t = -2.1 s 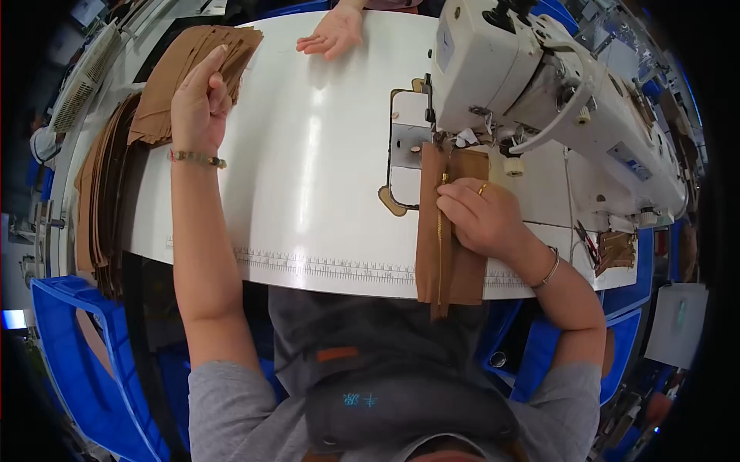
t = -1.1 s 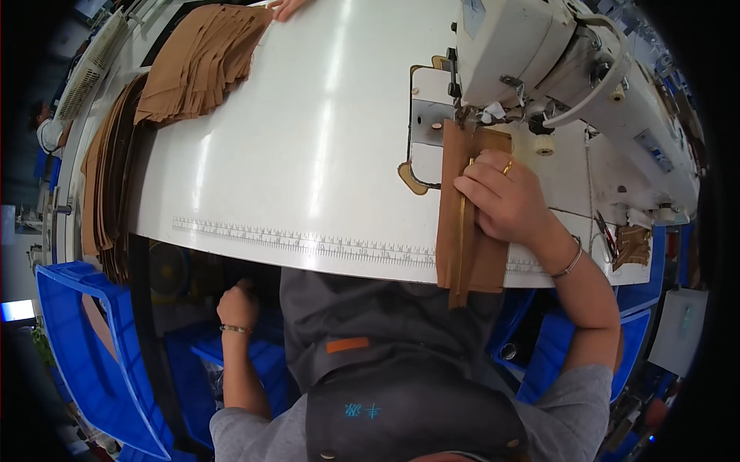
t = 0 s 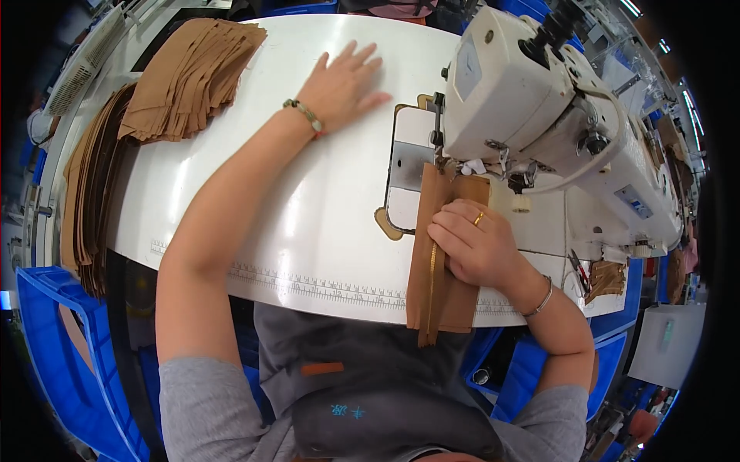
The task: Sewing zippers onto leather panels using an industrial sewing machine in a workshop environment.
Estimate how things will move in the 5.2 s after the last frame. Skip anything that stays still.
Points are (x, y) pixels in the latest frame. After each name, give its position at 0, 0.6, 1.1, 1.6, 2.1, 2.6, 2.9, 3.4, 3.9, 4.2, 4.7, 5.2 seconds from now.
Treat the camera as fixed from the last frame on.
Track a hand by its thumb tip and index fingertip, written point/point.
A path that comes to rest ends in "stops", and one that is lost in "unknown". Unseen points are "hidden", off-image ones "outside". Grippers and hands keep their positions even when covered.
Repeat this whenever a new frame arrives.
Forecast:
brown zipper with gold teeth: (435, 254) (436, 256) (435, 256) (434, 255) (436, 254) (444, 254) (434, 257) (431, 262) (470, 228) (454, 247) (438, 251) (432, 248)
small brown scrap: (349, 189) (349, 189) (349, 189) (340, 193) (235, 328) hidden hidden hidden hidden hidden hidden hidden
left hand: (387, 98)/(377, 59) (305, 309)/(319, 257) (244, 338)/(239, 328) (336, 210)/(327, 208) (217, 337)/(230, 327) (296, 339)/(265, 304) (276, 356)/(254, 352) (413, 229)/(432, 195) (415, 263)/(430, 200) (418, 265)/(430, 206) (418, 270)/(431, 195) (412, 268)/(428, 199)
right hand: (442, 244)/(436, 229) (446, 240)/(438, 225) (445, 240)/(436, 227) (445, 238)/(436, 226) (445, 239)/(436, 230) (459, 230)/(441, 219) (445, 238)/(437, 227) (441, 250)/(439, 239) (502, 195)/(506, 197) (467, 252)/(455, 229) (448, 233)/(436, 216) (444, 240)/(436, 222)

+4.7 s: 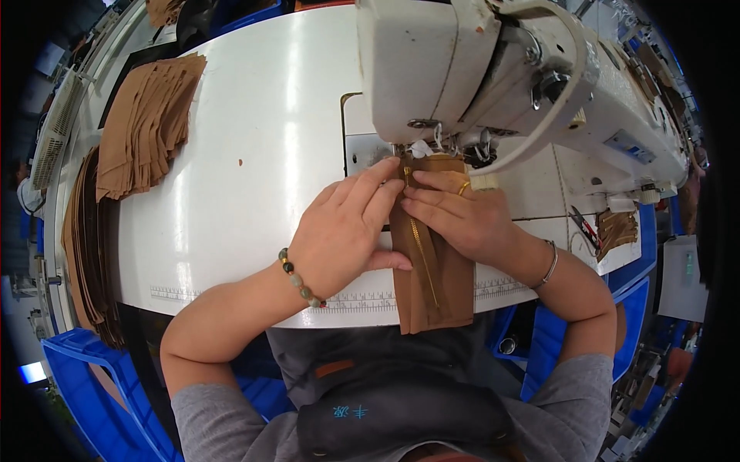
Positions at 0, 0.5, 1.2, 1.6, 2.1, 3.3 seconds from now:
brown zipper with gold teeth: (419, 240) (412, 239) (407, 242) (404, 244) (403, 240) (412, 242)
left hand: (403, 264)/(398, 183) (397, 262)/(397, 188) (404, 280)/(392, 189) (402, 277)/(389, 188) (390, 264)/(392, 187) (405, 264)/(398, 181)
right hand: (427, 219)/(410, 203) (423, 227)/(409, 211) (411, 230)/(409, 197) (410, 232)/(413, 201) (414, 235)/(423, 192) (427, 250)/(427, 196)

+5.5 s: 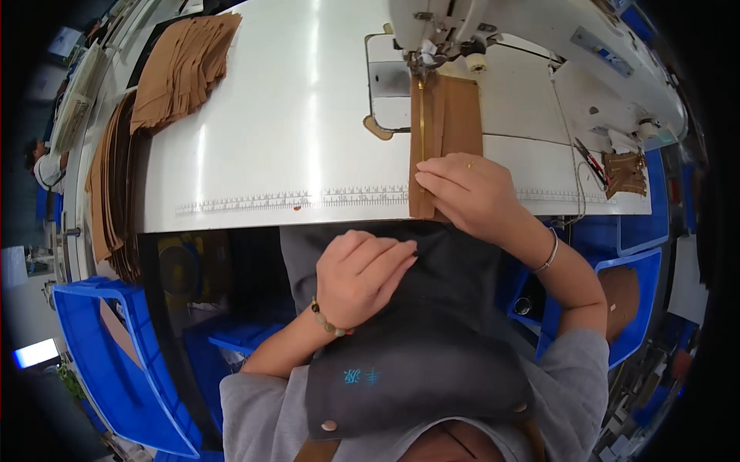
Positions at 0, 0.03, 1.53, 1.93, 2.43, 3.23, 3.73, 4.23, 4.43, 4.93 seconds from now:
crumpled white tissue: hidden hidden hidden hidden hidden hidden (367, 315) (414, 325) (463, 337) hidden
left hand: (389, 254)/(396, 241) (380, 245)/(390, 232) (331, 327)/(312, 319) (355, 335)/(361, 324) (373, 274)/(371, 266) (361, 313)/(357, 303) (369, 310)/(381, 302) (373, 342)/(384, 331) (359, 329)/(366, 311) (403, 269)/(395, 257)
right hand: (435, 199)/(427, 176) (431, 206)/(425, 183) (423, 213)/(421, 186) (424, 207)/(421, 183) (420, 204)/(420, 182) (414, 216)/(413, 184) (380, 328)/(368, 286) (423, 322)/(415, 320) (448, 330)/(438, 331) (430, 302)/(428, 295)

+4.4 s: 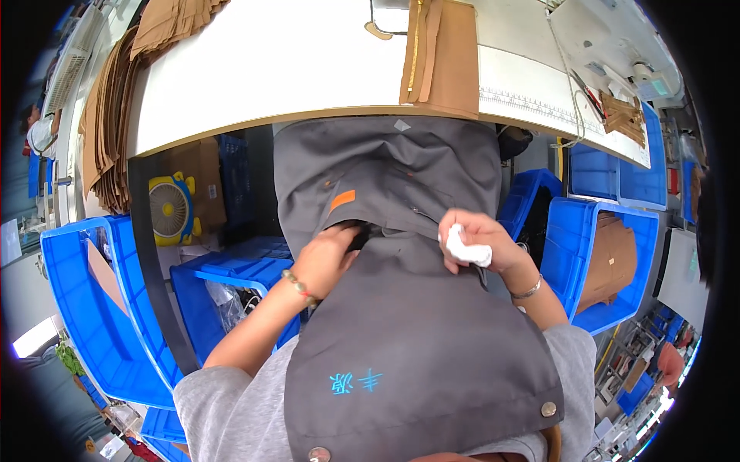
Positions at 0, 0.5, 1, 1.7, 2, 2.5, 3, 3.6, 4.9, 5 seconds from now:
left hand: (353, 248)/(360, 230) (399, 189)/(391, 178) (369, 206)/(366, 182) (365, 211)/(364, 188) unknown
right hand: (450, 237)/(439, 241) (427, 227)/(425, 221) (439, 257)/(435, 254) (401, 179)/(402, 179) (412, 187)/(413, 180) (540, 359)/(534, 354) (687, 300)/(653, 349) (675, 363)/(639, 376) (611, 447)/(610, 445) (605, 458)/(606, 457)

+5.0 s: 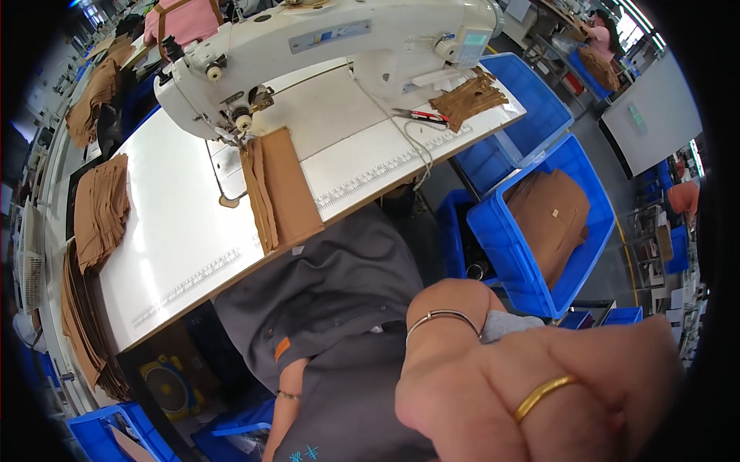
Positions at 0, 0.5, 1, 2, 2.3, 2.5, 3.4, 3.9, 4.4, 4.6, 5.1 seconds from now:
brown zipper with gold teeth: (256, 199) (256, 199) (258, 197) (252, 195) (262, 194) (267, 194) (268, 194) stops
rectangular brown panel: (283, 191) (283, 191) (282, 187) (287, 188) (291, 184) (292, 183) (296, 189) stops
right hand: outside/(543, 461) (359, 246)/(362, 242) (304, 254)/(287, 233) (299, 253)/(292, 247) (308, 256)/(298, 251) (316, 258)/(305, 253) (273, 200)/(260, 169) (282, 210)/(259, 169) (283, 216)/(260, 167) (287, 215)/(260, 167) (295, 213)/(283, 160)

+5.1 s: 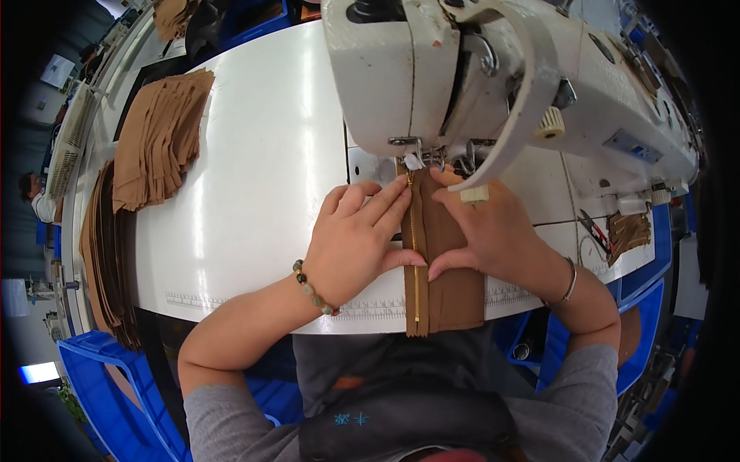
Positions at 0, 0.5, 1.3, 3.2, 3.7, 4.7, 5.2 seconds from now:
rectangular brown panel: (445, 247) (446, 247) (453, 246) (442, 272) (461, 253) stops
large brown leather panel with white labels: hidden hidden hidden (366, 294) (352, 294) (349, 299) (344, 298)
round dark waste bin: hidden hidden hidden hidden hidden (484, 270) (463, 296)
left hand: (414, 264)/(406, 190) (416, 262)/(406, 188) (347, 255)/(330, 213) (393, 242)/(399, 198) (376, 238)/(384, 194) (374, 243)/(365, 192) (373, 236)/(364, 185)
right hand: (432, 278)/(445, 201) (432, 275)/(444, 201) (432, 267)/(429, 179) (408, 225)/(400, 194) (504, 301)/(498, 306) (480, 295)/(479, 292) (455, 334)/(457, 333)

